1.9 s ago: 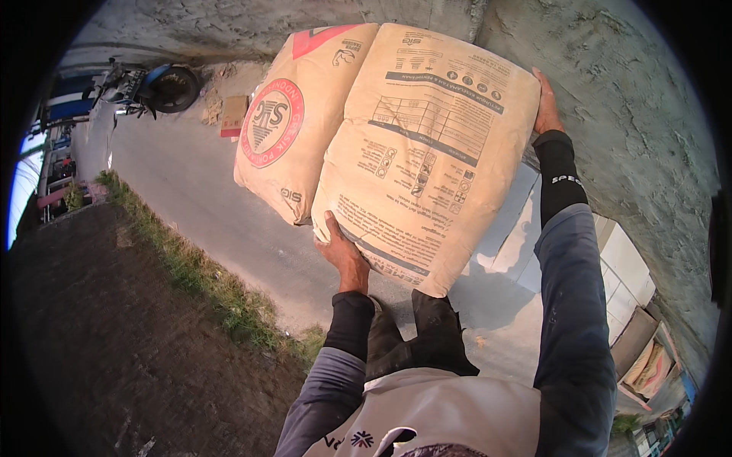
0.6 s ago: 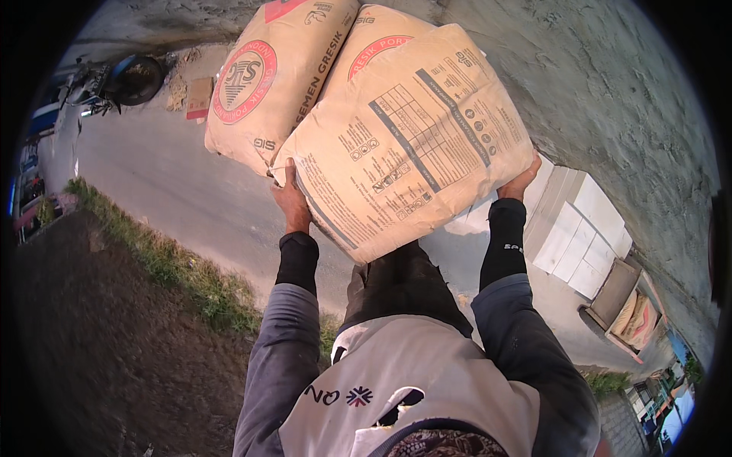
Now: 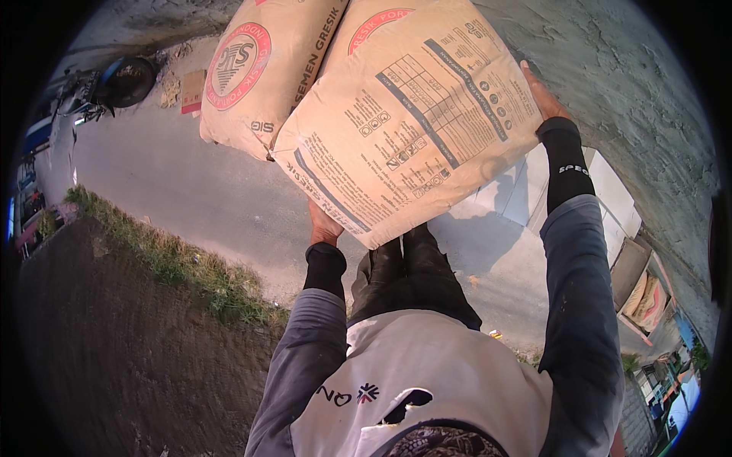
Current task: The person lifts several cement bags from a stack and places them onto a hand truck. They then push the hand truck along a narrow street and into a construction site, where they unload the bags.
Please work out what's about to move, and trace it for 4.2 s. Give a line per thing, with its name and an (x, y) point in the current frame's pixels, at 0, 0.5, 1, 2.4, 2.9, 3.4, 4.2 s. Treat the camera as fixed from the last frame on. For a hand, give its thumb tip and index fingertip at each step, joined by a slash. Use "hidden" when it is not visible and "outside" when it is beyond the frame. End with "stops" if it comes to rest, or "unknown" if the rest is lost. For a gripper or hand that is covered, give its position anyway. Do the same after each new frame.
brown paper cement bag: (409, 128) (405, 144) (414, 146) (408, 213) (432, 247) (484, 295) (545, 372)
left hand: (312, 182)/(336, 171) (306, 182)/(329, 174) (293, 195)/(291, 186) (292, 170)/(310, 163) (327, 161)/(342, 158) (502, 207)/(501, 214) (598, 346)/(587, 336)
right hand: (525, 67)/(507, 75) (534, 117)/(507, 119) (526, 117)/(499, 125) (521, 229)/(505, 218) (498, 296)/(480, 281) (481, 352)/(479, 335) (488, 407)/(485, 401)

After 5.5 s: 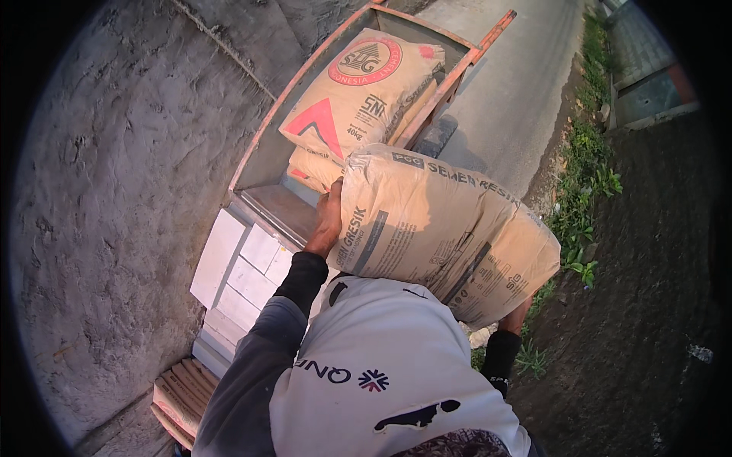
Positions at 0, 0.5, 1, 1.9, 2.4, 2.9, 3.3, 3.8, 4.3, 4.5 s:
brown paper cement bag: (444, 234) (453, 202) (408, 104) (371, 94) (356, 94) (358, 91) (350, 91) (354, 93) (364, 72) (364, 72)
left hand: (337, 180)/(349, 192) (348, 202)/(345, 195) (272, 142)/(291, 132) (262, 147)/(284, 156) (258, 159)/(275, 151) (270, 141)/(281, 147) (269, 151)/(286, 150) (268, 145)/(279, 149) (308, 71)/(285, 84) (407, 29)/(388, 29)
right hand: (527, 283)/(518, 275) (546, 198)/(531, 201) (509, 65)/(498, 72) (417, 5)/(406, 22) (376, 9)/(392, 25) (394, 14)/(408, 33) (360, 16)/(384, 29) (378, 19)/(394, 31) (488, 52)/(487, 56) (528, 133)/(527, 140)

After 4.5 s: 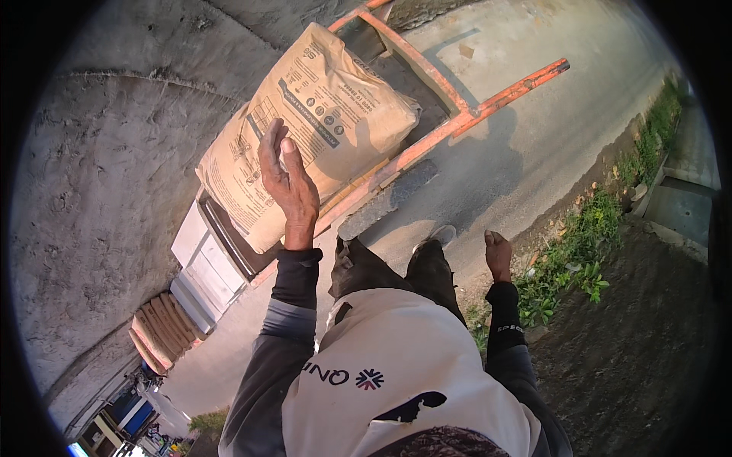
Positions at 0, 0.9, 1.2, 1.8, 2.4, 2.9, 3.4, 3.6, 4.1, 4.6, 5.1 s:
orange two-wheeled hand cart: (337, 149) (337, 149) (411, 58) (417, 61) (419, 53) outside (458, 21) (479, 38) (528, 90) (537, 89) (547, 99)
left hand: (292, 140)/(284, 123) (585, 100)/(569, 94) (560, 71)/(540, 70) (524, 56)/(521, 76) (518, 77)/(510, 91) (451, 14)/outside outside outside/(420, 1) outside outside outside/(487, 1)
right hand: (493, 229)/(492, 232) (559, 260)/(551, 270) (589, 207)/(582, 214) (601, 95)/(599, 102) (598, 66)/(594, 71) (584, 113)/(582, 119) (546, 100)/(535, 105) (550, 96)/(535, 96) (550, 94)/(536, 90) (557, 100)/(545, 95) (551, 103)/(548, 113)

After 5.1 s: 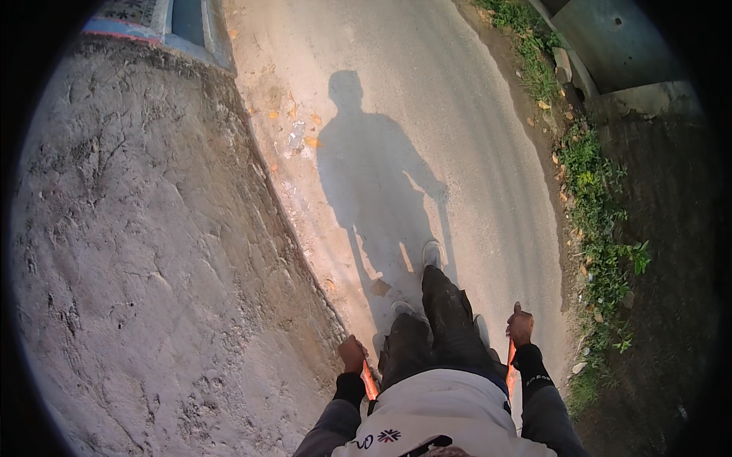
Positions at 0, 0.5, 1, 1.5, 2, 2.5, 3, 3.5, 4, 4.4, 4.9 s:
orange two-wheeled hand cart: (510, 366) (503, 302) (462, 257) (493, 189) outside outside outside hidden hidden hidden hidden
left hand: (352, 336)/(359, 345) (327, 299)/(331, 305) (284, 233)/(275, 233) (230, 87)/(224, 93) (217, 28)/(213, 35) outside outside outside unknown
right hand: (505, 315)/(510, 311) (500, 264)/(497, 274) (453, 128)/(456, 151) (410, 8)/(411, 28) outside outside outside unknown

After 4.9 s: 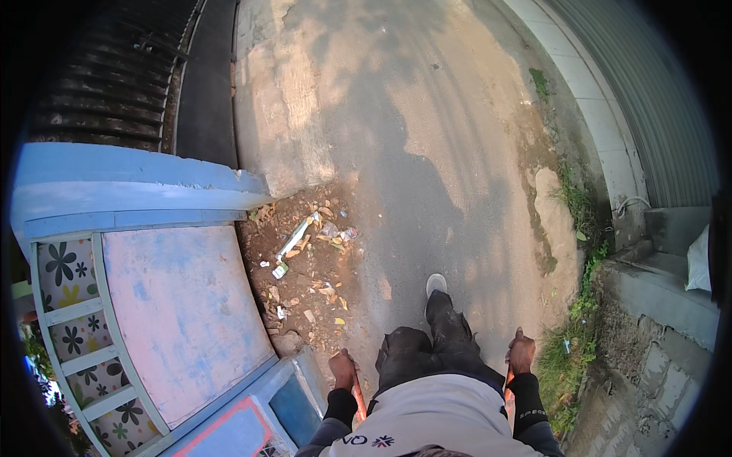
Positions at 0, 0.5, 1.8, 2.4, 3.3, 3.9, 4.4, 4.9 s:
orange two-wheeled hand cart: (509, 394) (509, 195) outside outside outside outside hidden hidden
left hand: (344, 349)/(349, 358) (320, 196)/(324, 201) outside outside outside outside stops
right hand: (521, 329)/(511, 348) (505, 148)/(500, 163) outside outside outside outside outside outside

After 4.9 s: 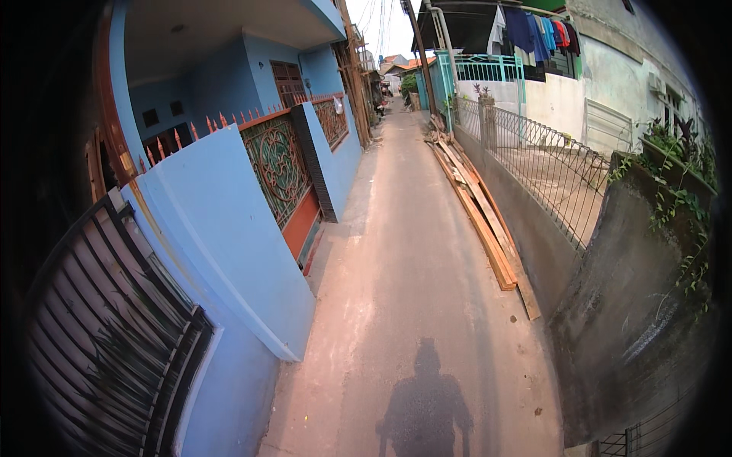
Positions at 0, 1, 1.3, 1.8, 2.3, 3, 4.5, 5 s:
orange two-wheeled hand cart: hidden (460, 260) (445, 232) (431, 188) (420, 159) (410, 142) (399, 123) (401, 121)
left hand: (351, 456)/outside (360, 270)/(362, 273) (361, 246)/(360, 249) (367, 203)/(367, 205) (372, 179)/(371, 178) (373, 154)/(374, 154) (377, 133)/(377, 132) (379, 128)/(379, 128)
right hand: outside (461, 256)/(462, 266) (445, 227)/(446, 233) (435, 191)/(434, 194) (423, 163)/(423, 164) (415, 148)/(414, 148) (404, 129)/(403, 129) (404, 126)/(403, 126)

